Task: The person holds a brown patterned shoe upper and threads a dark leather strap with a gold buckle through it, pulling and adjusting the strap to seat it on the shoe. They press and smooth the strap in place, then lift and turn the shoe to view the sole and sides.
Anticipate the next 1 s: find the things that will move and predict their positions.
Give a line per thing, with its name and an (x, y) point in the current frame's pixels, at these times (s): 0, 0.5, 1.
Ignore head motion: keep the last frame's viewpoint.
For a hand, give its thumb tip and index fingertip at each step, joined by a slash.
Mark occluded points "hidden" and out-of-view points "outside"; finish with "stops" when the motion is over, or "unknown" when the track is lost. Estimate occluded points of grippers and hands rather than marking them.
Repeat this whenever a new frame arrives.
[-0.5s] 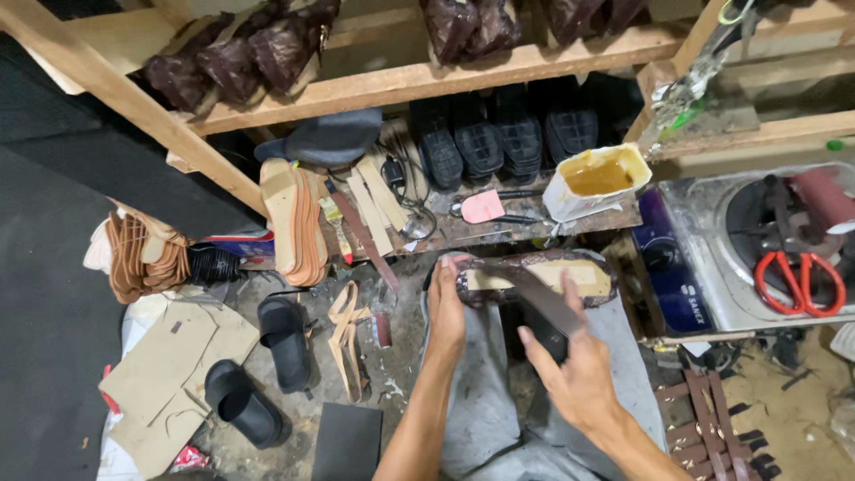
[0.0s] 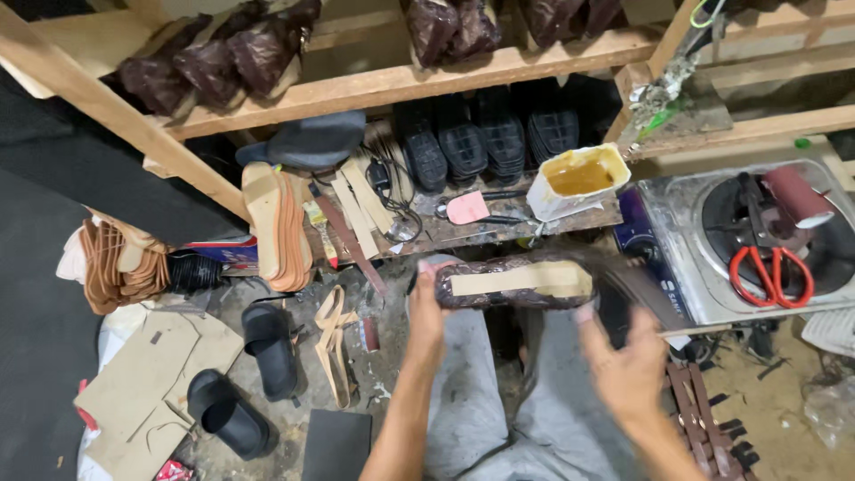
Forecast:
brown patterned shoe on a last: (514, 283) (546, 334) (354, 90)
dark curved metal hand tool: (628, 287) (710, 238) (704, 241)
left hand: (420, 269)/(453, 266) (483, 350)/(493, 328) (302, 153)/(327, 129)
right hand: (585, 316)/(613, 295) (709, 286)/(761, 241) (691, 278)/(760, 245)

